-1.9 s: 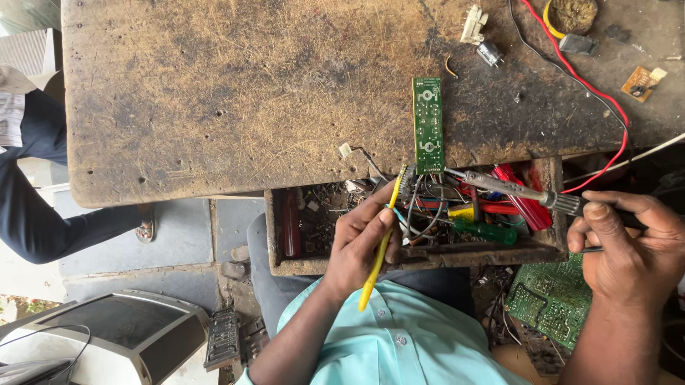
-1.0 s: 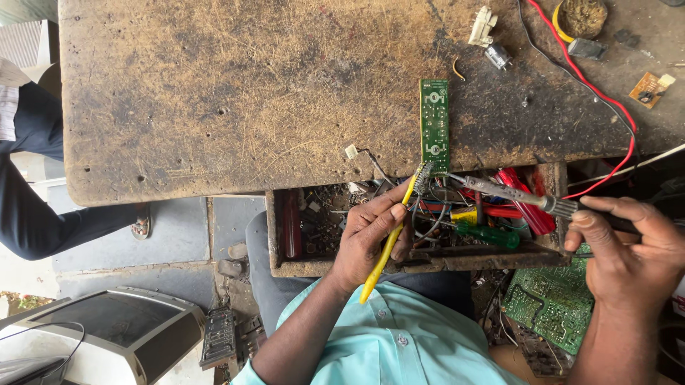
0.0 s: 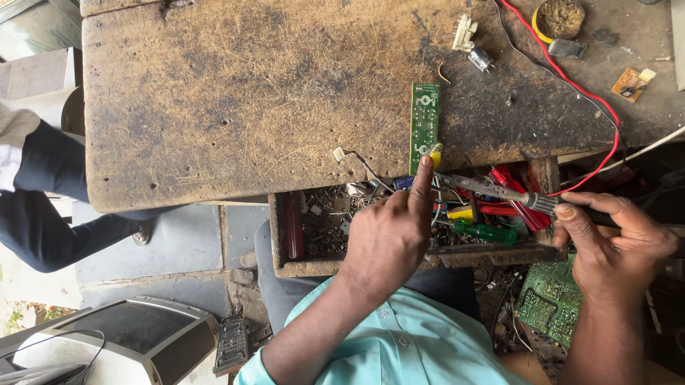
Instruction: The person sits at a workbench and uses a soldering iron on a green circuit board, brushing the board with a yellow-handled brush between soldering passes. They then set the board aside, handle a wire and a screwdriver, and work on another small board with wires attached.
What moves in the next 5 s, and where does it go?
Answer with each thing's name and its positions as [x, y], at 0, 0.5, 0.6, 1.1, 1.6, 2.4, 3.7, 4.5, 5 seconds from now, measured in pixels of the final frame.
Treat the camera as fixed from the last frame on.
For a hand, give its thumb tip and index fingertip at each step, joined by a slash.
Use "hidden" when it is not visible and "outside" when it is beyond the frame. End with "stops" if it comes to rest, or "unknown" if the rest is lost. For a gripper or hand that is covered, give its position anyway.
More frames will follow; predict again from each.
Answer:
soldering iron: [531, 200] [626, 199] [609, 198] [544, 200] [519, 196] [536, 173] [524, 178] [518, 187] [651, 170]
yellow toothbrush: [432, 160] [444, 180] [462, 180] [385, 239] [382, 222] [381, 223] [383, 223] [415, 156] [414, 157]
left hand: [427, 211]/[422, 155] [425, 231]/[444, 182] [425, 229]/[435, 176] [393, 216]/[404, 190] [379, 194]/[405, 171] [383, 191]/[414, 179] [383, 192]/[413, 178] [413, 205]/[403, 153] [407, 218]/[412, 160]
right hand: [562, 206]/[567, 203] [671, 232]/[660, 238] [657, 229]/[649, 232] [594, 211]/[594, 210] [570, 204]/[572, 203] [592, 176]/[601, 167] [571, 183]/[578, 172] [558, 191]/[566, 182] [672, 208]/[663, 204]

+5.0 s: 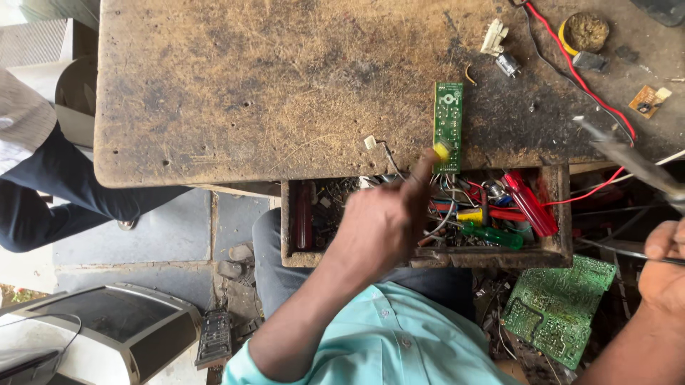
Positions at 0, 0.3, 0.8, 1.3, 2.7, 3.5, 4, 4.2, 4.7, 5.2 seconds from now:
soldering iron: [664, 184] [599, 196] [570, 199] [586, 196] outside stops
yellow toothbrush: [440, 154] [446, 176] [406, 178] [406, 168] [355, 223] [323, 217] stops
green-handled screwdriver: [468, 229] [468, 229] [468, 229] [468, 229] [468, 229] [468, 228] [611, 213] [640, 183] [607, 155] [601, 157]
grey cable with white connectors: [397, 168] [397, 168] [397, 168] [397, 168] [397, 168] [397, 168] [400, 176] [393, 138] stops
left hand: [428, 214]/[439, 157] [439, 219]/[445, 174] [415, 192]/[422, 171] [415, 194]/[417, 169] [363, 238]/[377, 210] [370, 224]/[362, 198] [412, 219]/[394, 177] [444, 208]/[433, 164] [440, 210]/[436, 169] [439, 208]/[434, 170]
right hand: [674, 223]/[665, 219] [657, 222]/[649, 222] [620, 221]/[623, 223] [651, 222]/[649, 225] [569, 220]/[582, 217] [486, 243]/[488, 221] [646, 220]/[655, 203] outside [683, 167]/[660, 154] [673, 174]/[660, 145]

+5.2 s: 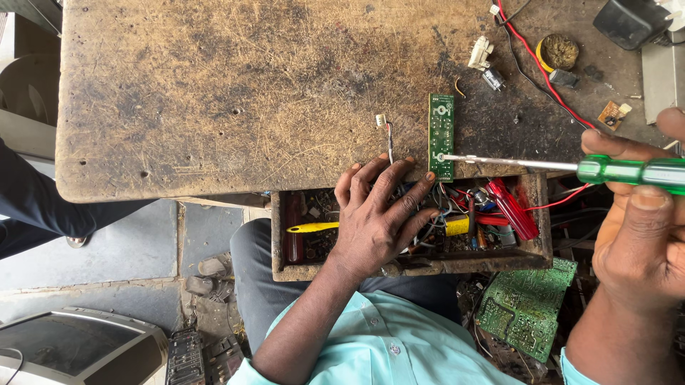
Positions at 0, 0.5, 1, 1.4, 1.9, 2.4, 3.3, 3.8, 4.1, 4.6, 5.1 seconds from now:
narrow green circuit board: [441, 137] [441, 137] [441, 137] [441, 138] [440, 135] [442, 139] [445, 137] [442, 131] [440, 130] [442, 134] [433, 169]
green-handled screwdriver: [589, 168] [563, 162] [521, 151] [542, 138] [542, 137] [546, 130] [672, 230] [679, 265] [561, 234] [480, 182] [479, 207]
grey cable with white connectors: [391, 150] [391, 150] [391, 150] [391, 150] [391, 150] [391, 150] [391, 150] [391, 150] [426, 225] [432, 218] [414, 208]
left hand: [434, 216]/[429, 180] [433, 216]/[430, 178] [434, 215]/[430, 178] [435, 213]/[427, 172] [442, 166]/[447, 156] [439, 170]/[445, 159] [430, 160]/[438, 159] [446, 163]/[445, 147] [440, 151]/[431, 143] [445, 133]/[429, 130] [426, 84]/[424, 84]
right hand: [650, 183]/[636, 157] [624, 181]/[620, 136] [673, 196]/[625, 176] [631, 178]/[617, 155] [619, 167]/[633, 145] [603, 146]/[635, 123] outside outside [535, 211]/[557, 203] [448, 184]/[476, 163] [471, 199]/[480, 183]

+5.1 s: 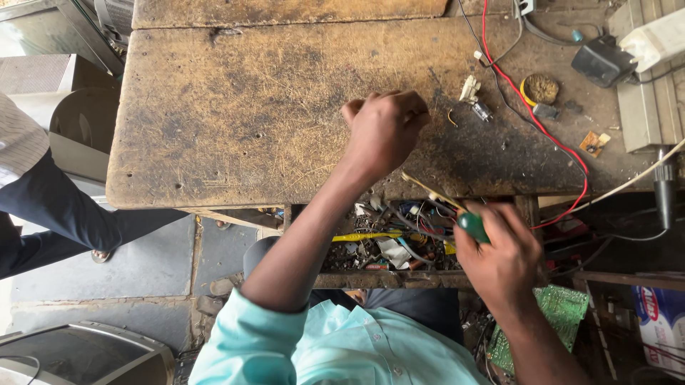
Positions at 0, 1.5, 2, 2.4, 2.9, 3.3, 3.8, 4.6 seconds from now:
narrow green circuit board: [431, 191] [340, 183] [310, 165] [310, 175] [311, 169] [328, 150] [331, 159] [326, 158]
green-handled screwdriver: [471, 225] [538, 243] [561, 250] [449, 263] [477, 254] [532, 240] [459, 267] [451, 228]
grey cable with white connectors: [412, 225] [420, 156] [396, 140] [359, 169] [359, 182] [365, 129] [347, 121] [349, 133]
left hand: [422, 117]/[421, 116] [312, 188]/[327, 176] [293, 175]/[306, 156] [311, 193]/[307, 170] [364, 216]/[355, 168] [367, 170]/[356, 162] [363, 170]/[345, 167] [357, 179]/[353, 165]
right hand: [464, 217]/[471, 202] [518, 250]/[520, 224] [563, 271]/[560, 243] [476, 273]/[477, 251] [506, 266]/[498, 253] [546, 271]/[533, 245] [457, 273]/[460, 251] [458, 246]/[444, 225]

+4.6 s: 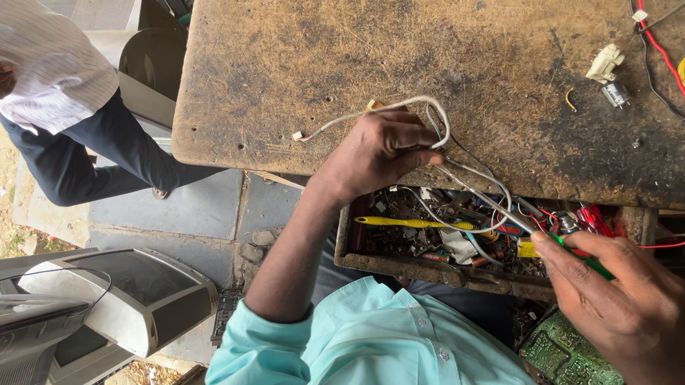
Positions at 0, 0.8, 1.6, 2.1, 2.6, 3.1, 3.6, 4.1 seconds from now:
narrow green circuit board: [405, 134] [401, 132] [402, 132] [401, 133] [401, 132] [437, 114] [488, 169] [523, 222]
green-handled screwdriver: [548, 237] [509, 241] [538, 233] [538, 249] [679, 342] [599, 281] [576, 297] [576, 297]
grey cable with white connectors: [437, 105] [439, 108] [439, 114] [450, 110] [460, 117] [452, 180] [367, 205] [393, 220]
left hand: [439, 162]/[437, 145] [436, 159]/[435, 145] [434, 161]/[438, 145] [436, 165]/[438, 145] [448, 166]/[444, 146] [434, 163]/[447, 147] [452, 211]/[453, 201] [467, 236]/[474, 225]
right hand: [550, 258]/[540, 232] [514, 268]/[520, 236] [530, 255]/[524, 231] [512, 259]/[520, 229] [628, 313]/[644, 297] [538, 263]/[545, 237] [551, 249]/[574, 233] [538, 259]/[588, 229]

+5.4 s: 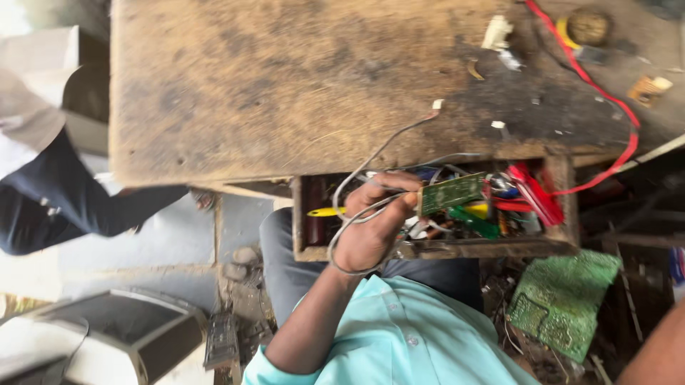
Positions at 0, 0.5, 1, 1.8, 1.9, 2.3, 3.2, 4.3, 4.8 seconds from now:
soldering iron: hidden hidden [556, 229] [542, 219] [542, 218] [549, 217] [557, 224] [677, 185] outside
narrow green circuit board: [454, 192] [450, 196] [450, 199] [453, 204] [453, 204] [452, 206] [450, 206] hidden [432, 187]
left hand: [412, 200]/[417, 194] [414, 197]/[418, 190] [419, 198]/[424, 191] [422, 202]/[431, 198] [424, 201]/[433, 199] [426, 207]/[435, 205] [425, 209]/[433, 205] [419, 199]/[425, 185] [411, 219]/[413, 210]
right hand: [663, 163]/outside [660, 227]/[661, 209] [602, 244]/[603, 230] [578, 229]/[578, 229] [576, 230]/[578, 225] [588, 234]/[595, 211] [594, 241]/[606, 216] outside outside

